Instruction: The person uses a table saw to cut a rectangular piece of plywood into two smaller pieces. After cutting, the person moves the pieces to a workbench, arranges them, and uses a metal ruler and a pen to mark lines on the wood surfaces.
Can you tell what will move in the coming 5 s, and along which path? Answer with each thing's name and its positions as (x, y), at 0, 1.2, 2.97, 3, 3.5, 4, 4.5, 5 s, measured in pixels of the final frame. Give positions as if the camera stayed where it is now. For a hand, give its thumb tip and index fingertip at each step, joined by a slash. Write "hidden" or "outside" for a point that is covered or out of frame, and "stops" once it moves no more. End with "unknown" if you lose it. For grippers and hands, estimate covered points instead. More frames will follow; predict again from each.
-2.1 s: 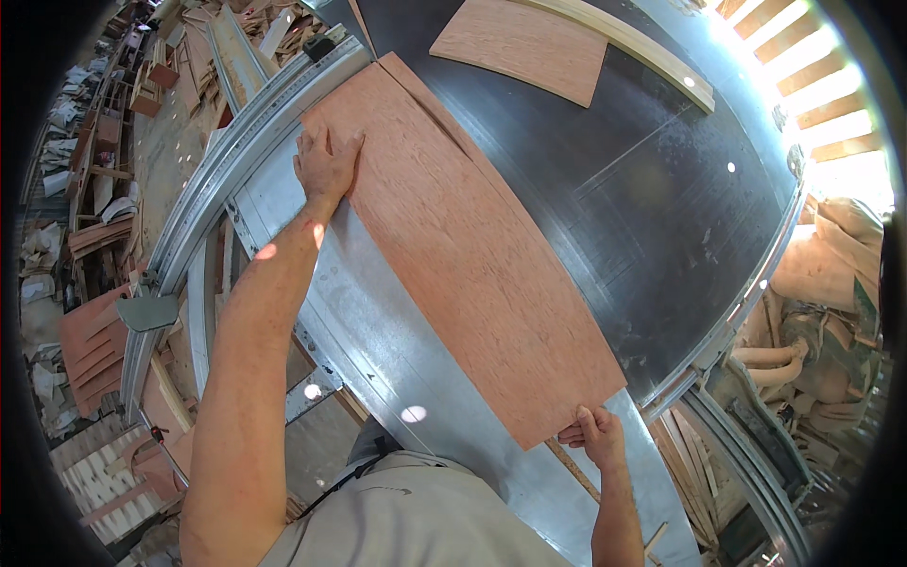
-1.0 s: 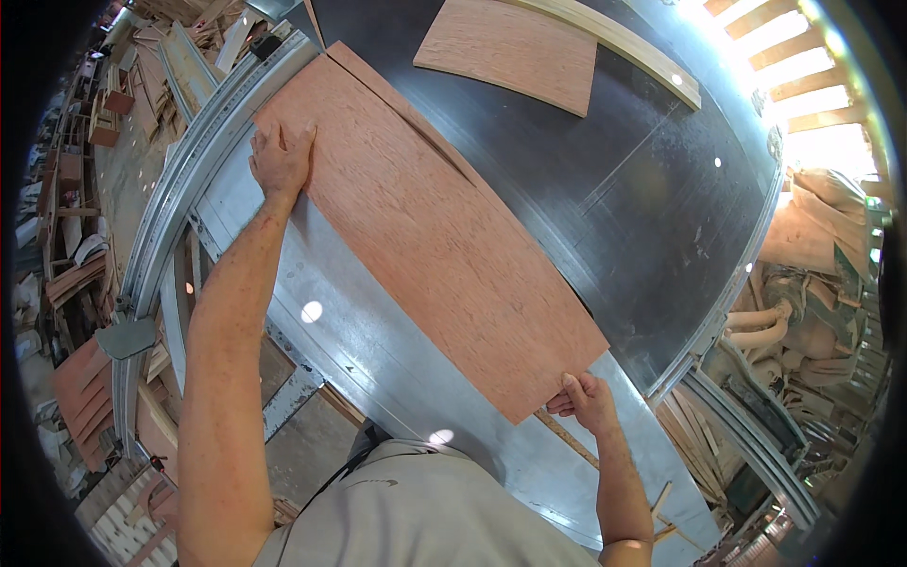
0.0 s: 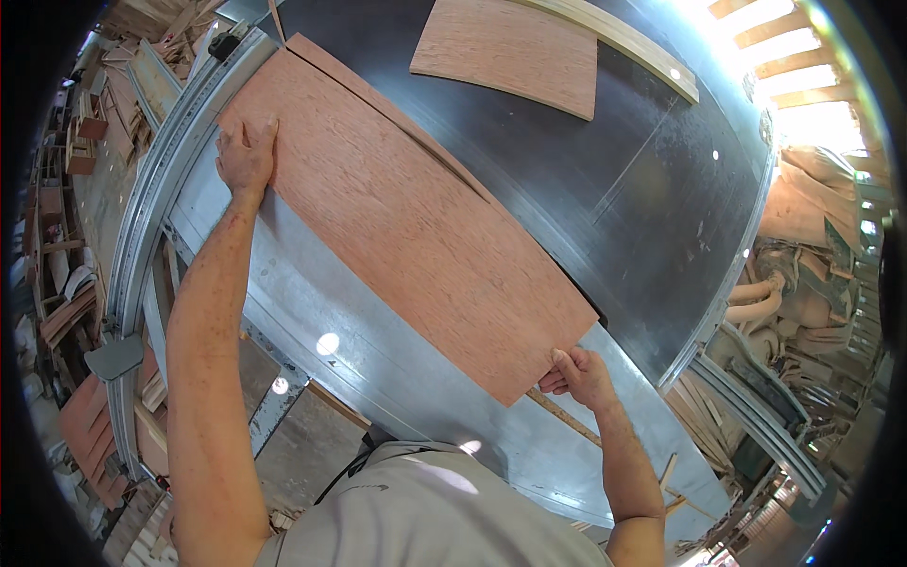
long plywood panel, freshly trimmed: (397, 223) (380, 213) (397, 218) (397, 218) (371, 231) (344, 392) (359, 504) (305, 558)
narrow plywood offcut strip: (390, 109) (390, 126) (440, 157) (440, 157) (440, 157) hidden hidden hidden
metal sliding saw table with fence: (390, 347) (401, 357) (464, 389) (464, 390) (440, 377) stops
left hand: (276, 122)/(236, 121) (258, 118)/(228, 119) (250, 112)/(229, 109) (251, 112)/(230, 110) (405, 320)/(389, 294) (352, 452)/(350, 435) (386, 551)/(382, 543) outside
right hand: (556, 350)/(550, 371) (529, 325)/(522, 346) (525, 313)/(520, 336) (525, 313)/(520, 337) (508, 349)/(497, 363) (513, 496)/(509, 488) (533, 453)/(542, 445) (546, 424)/(550, 413)

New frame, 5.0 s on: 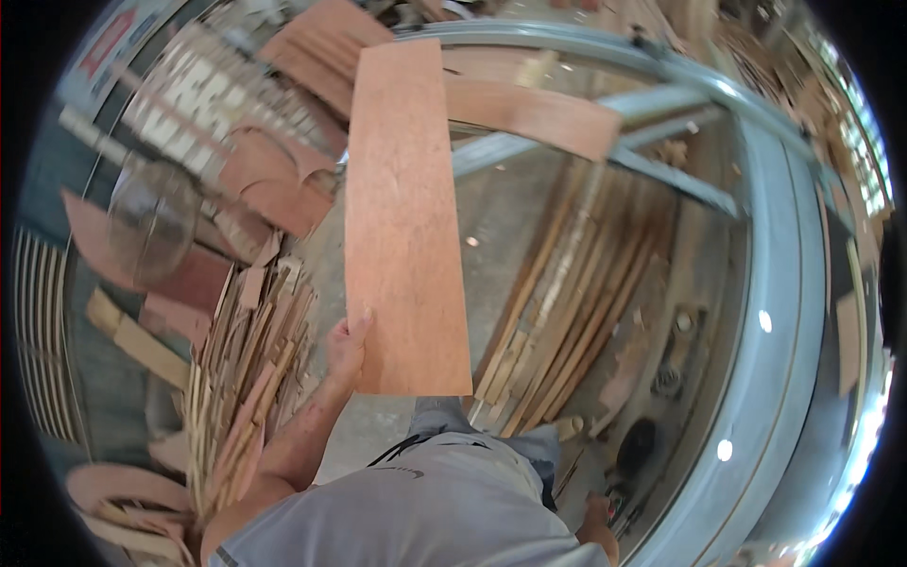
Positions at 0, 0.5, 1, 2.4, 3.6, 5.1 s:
long plywood panel, freshly trimmed: (404, 213) (304, 226) (300, 236) (340, 83) outside outside
long plywood panel: (524, 113) (524, 113) (524, 113) (383, 4) outside outside
left hand: (365, 316)/(371, 320) (293, 281)/(298, 285) (290, 269)/(295, 277) (322, 111)/(324, 115) outside/(417, 4) outside
right hand: (581, 499)/(589, 498) (364, 218)/(370, 223) (350, 67)/(359, 70) (348, 22)/(356, 15) outside outside

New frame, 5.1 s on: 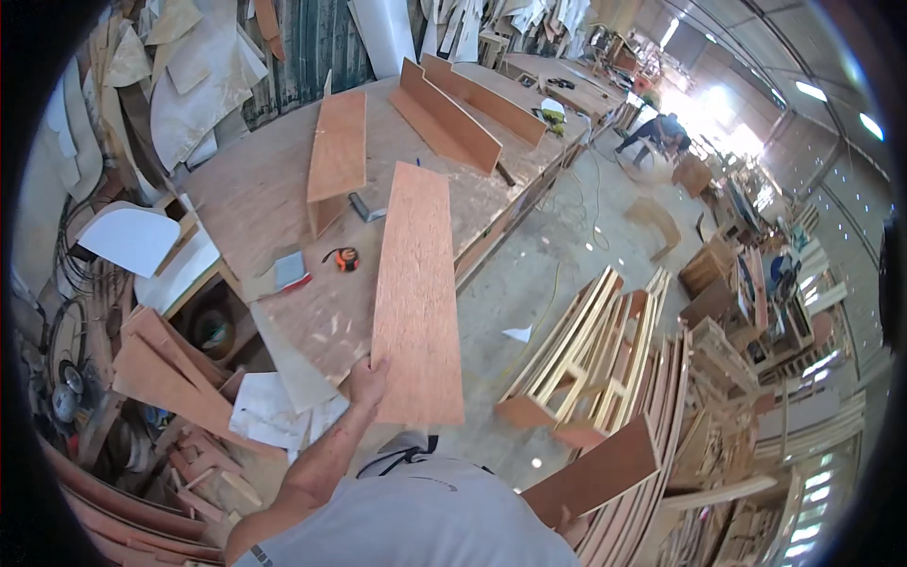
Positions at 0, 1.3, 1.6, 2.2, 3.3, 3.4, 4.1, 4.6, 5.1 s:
long plywood panel, freshly trimmed: (418, 291) (427, 155) (430, 143) (452, 109) (483, 92) (483, 98) (482, 112) (482, 44) (486, 79)
long plywood panel: (595, 475) (588, 118) (534, 106) (529, 90) stops
left hand: (388, 358)/(386, 365) (442, 191)/(442, 200) (455, 175)/(454, 187) (469, 127)/(466, 134) (490, 113)/(486, 115) (484, 122)/(481, 124) (478, 132)/(475, 136) (452, 140)/(444, 149) (489, 145)/(479, 143)
right hand: (565, 506)/(572, 503) (603, 133)/(601, 137) (544, 97)/(544, 106) (506, 131)/(495, 111) (528, 116)/(524, 103) (529, 120)/(526, 103) (519, 122)/(513, 114) (510, 40)/(504, 36) (495, 44)/(480, 43)

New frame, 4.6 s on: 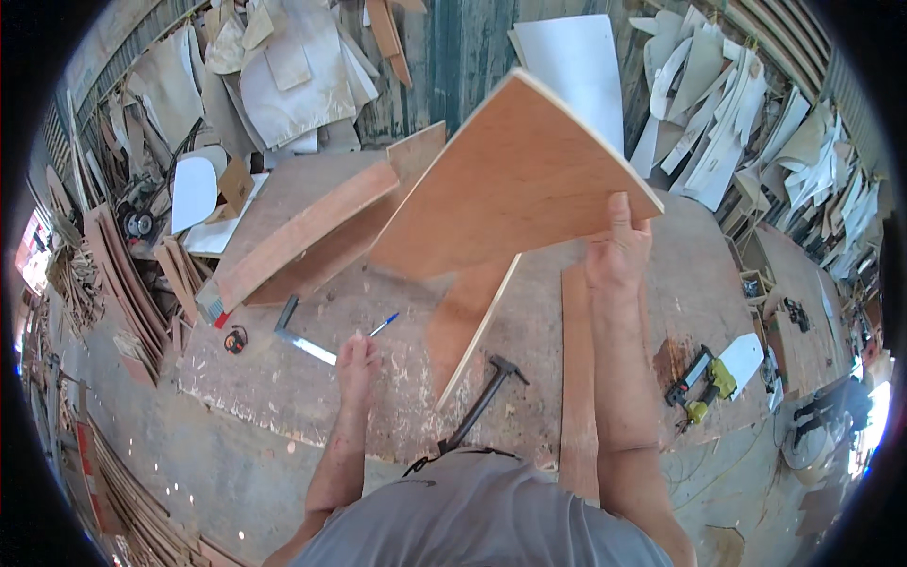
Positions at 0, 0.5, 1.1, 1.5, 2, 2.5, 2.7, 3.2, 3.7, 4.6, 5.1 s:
long plywood panel, freshly trimmed: (510, 177) (503, 272) (497, 280) (627, 299) (660, 331) (653, 323) (651, 323) (643, 326) (649, 329) (660, 333) (653, 329)
long plywood panel: (578, 371) (578, 371) (578, 371) (578, 371) (578, 371) (609, 360) (609, 362) (589, 369) (555, 332) (547, 334) (547, 334)
L-shaped notched plywood assembly: (621, 289) (621, 289) (621, 289) (621, 289) (621, 289) (621, 289) (621, 289) (621, 289) (621, 289) (633, 308) (628, 306)
left hand: (360, 337)/(365, 336) (356, 394)/(352, 378) (422, 371)/(423, 365) (589, 355)/(593, 355) (640, 367)/(638, 371) (619, 431)/(587, 398) (619, 439)/(591, 399) (581, 405)/(573, 375) (557, 360)/(555, 346) (624, 410)/(614, 392) (648, 400)/(636, 375)
right hand: (618, 196)/(620, 176) (634, 190)/(611, 175) (502, 307)/(520, 290) (620, 399)/(630, 396) (673, 399)/(668, 401) (676, 383)/(671, 385) (674, 384)/(670, 386) (669, 384)/(667, 386) (675, 381)/(673, 383) (667, 391)/(665, 387) (672, 392)/(670, 388)

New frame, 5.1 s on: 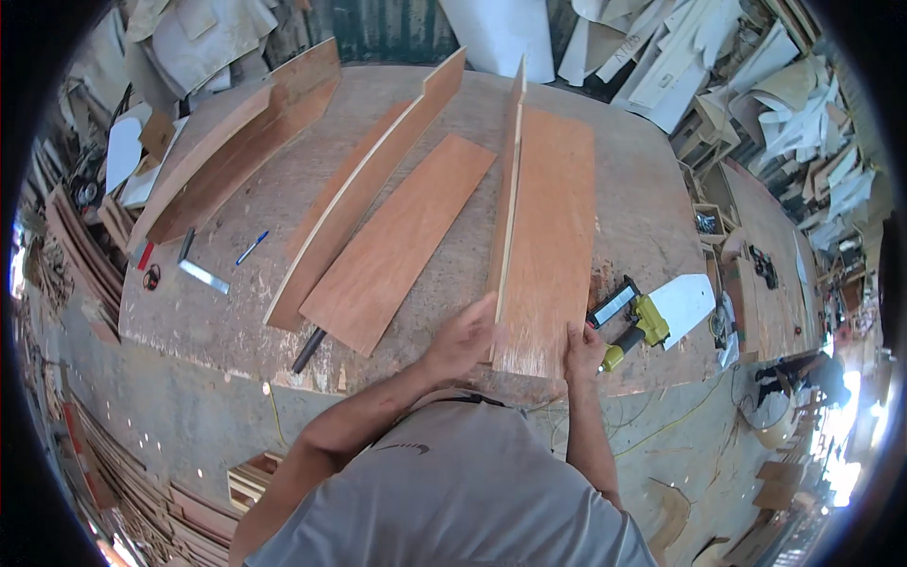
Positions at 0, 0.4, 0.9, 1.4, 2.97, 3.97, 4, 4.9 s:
long plywood panel, freshly trimmed: (548, 244) (555, 258) (550, 262) (545, 266) (543, 256) (562, 274) (569, 277) (547, 287)
long plywood panel: (400, 244) (400, 244) (397, 244) (400, 241) (257, 210) (248, 218) stops
L-shaped notched plywood assembly: (354, 191) (354, 191) (354, 191) (354, 191) (354, 191) (329, 196) (330, 199) (314, 204)
left hand: (499, 332)/(492, 298) outside/(609, 524) (360, 340)/(350, 338) (346, 317)/(355, 317) (236, 297)/(234, 301) (263, 283)/(250, 272) (268, 276)/(254, 263) (512, 343)/(505, 341)
right hand: (571, 326)/(572, 320) (581, 328)/(582, 330) (558, 340)/(568, 334) (562, 349)/(563, 351) (534, 344)/(522, 338) (552, 359)/(547, 356) (553, 358)/(551, 356) (616, 336)/(617, 340)

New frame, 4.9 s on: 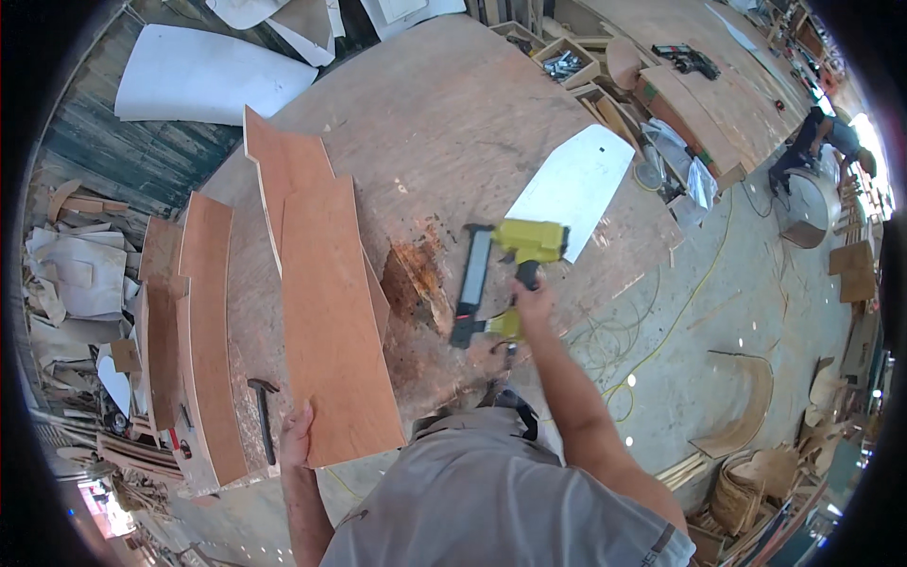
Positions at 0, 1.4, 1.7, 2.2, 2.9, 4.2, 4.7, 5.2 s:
long plywood panel, freshly trimmed: (335, 323) (531, 216) (559, 209) (580, 205) (434, 171) (391, 275) (365, 331) (322, 378)
L-shaped notched plywood assembly: (286, 191) (332, 258) (356, 272) (411, 339) (369, 334) (325, 373) (285, 440) (285, 440)
yellow-green nail gun: (510, 272) (661, 221) stops
black claw hammer: (264, 417) (264, 417) (264, 417) (264, 417) (267, 416) (225, 356) stops
left hand: (308, 405)/(319, 397) (332, 305)/(328, 297) (402, 325)/(382, 318) (542, 330)/(527, 327) (285, 404)/(270, 411) (332, 398)/(321, 380) (307, 406)/(275, 396) (425, 354)/(383, 343)
right hand: (510, 280)/(521, 280) (584, 307)/(591, 295) (613, 297)/(616, 290) (655, 283)/(652, 275) (543, 277)/(547, 257) (514, 335)/(523, 324) (501, 286)/(503, 275) (506, 297)/(507, 279)

